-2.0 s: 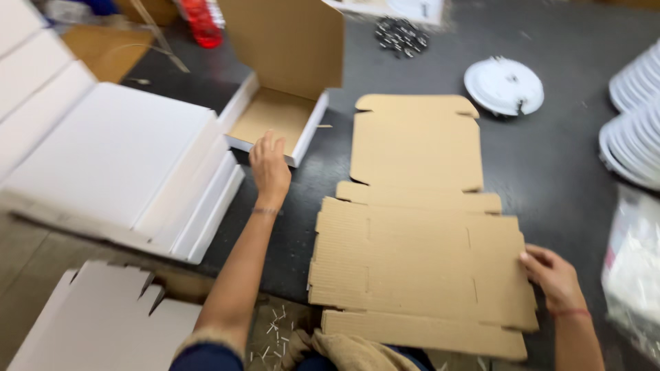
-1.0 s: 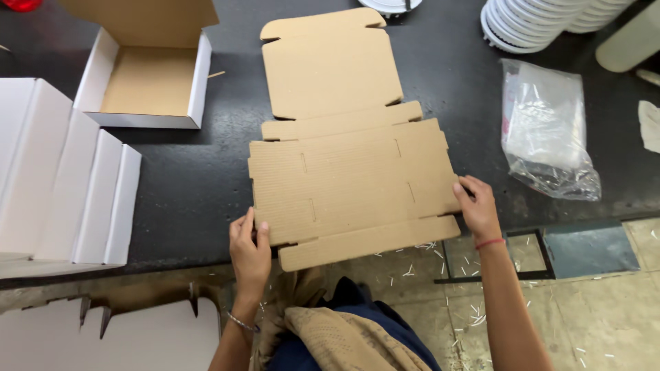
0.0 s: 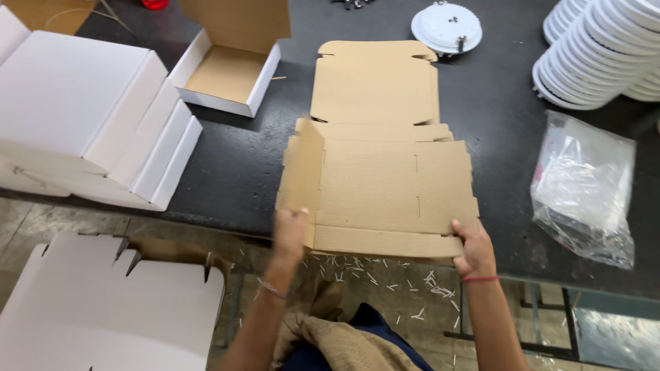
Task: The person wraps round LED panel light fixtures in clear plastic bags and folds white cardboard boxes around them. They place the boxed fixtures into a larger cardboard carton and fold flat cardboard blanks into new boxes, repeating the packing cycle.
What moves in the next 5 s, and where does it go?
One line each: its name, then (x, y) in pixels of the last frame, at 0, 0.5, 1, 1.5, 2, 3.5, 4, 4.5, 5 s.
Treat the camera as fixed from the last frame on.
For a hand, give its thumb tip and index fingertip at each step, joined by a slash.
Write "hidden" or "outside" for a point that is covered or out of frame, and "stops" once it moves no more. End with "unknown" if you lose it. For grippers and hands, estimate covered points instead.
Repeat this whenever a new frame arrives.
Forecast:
brown and white cardboard box blank: (375, 160) (372, 160) (381, 162) (378, 165) (378, 167) (376, 163) (382, 149) (385, 149) (390, 152)
left hand: (306, 212)/(301, 220) (372, 242)/(355, 203) (338, 134)/(333, 139) (356, 165)/(355, 149) (350, 129)/(346, 141) (331, 240)/(329, 215) (288, 132)/(304, 129) (329, 108)/(347, 121) (337, 127)/(334, 128)
right hand: (456, 220)/(457, 207) (356, 227)/(376, 206) (430, 148)/(423, 147) (400, 170)/(414, 157) (427, 143)/(418, 154) (374, 288)/(377, 267) (395, 230)/(392, 225) stops

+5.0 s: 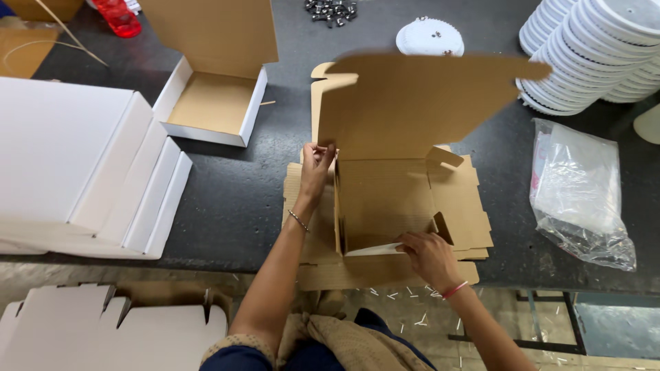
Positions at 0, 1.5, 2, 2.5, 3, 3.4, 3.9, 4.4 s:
brown and white cardboard box blank: (387, 170) (393, 180) (402, 182) (408, 163) (394, 177) (382, 168) (370, 165) (373, 161)
left hand: (330, 148)/(326, 148) (378, 256)/(369, 245) (401, 251)/(383, 238) (307, 174)/(315, 147) (361, 236)/(363, 233) (337, 222)/(342, 218) (376, 277)/(349, 220) (373, 240)/(352, 219)
right hand: (404, 249)/(400, 242) (425, 255)/(414, 240) (409, 257)/(416, 250) (387, 246)/(385, 226) (446, 247)/(442, 230) (417, 219)/(407, 204) (403, 195)/(399, 194) (424, 207)/(398, 197)

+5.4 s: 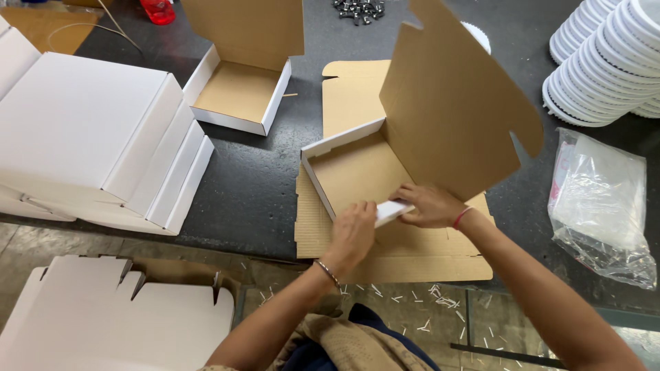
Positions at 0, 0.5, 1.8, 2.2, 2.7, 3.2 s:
brown and white cardboard box blank: (387, 155) (387, 157) (285, 48) (237, 59) stops
brown cardboard box blank: (315, 206) (315, 206) (390, 179) (390, 182) (388, 183) (387, 176)
left hand: (371, 216)/(370, 213) (389, 225)/(376, 223) (309, 114)/(303, 114) (275, 99)/(267, 86) (303, 219)/(287, 198) (309, 237)/(291, 217)
right hand: (401, 221)/(394, 200) (395, 222)/(402, 207) (370, 207)/(374, 196) (443, 221)/(447, 220) (486, 274)/(492, 277) (478, 240)/(492, 231)

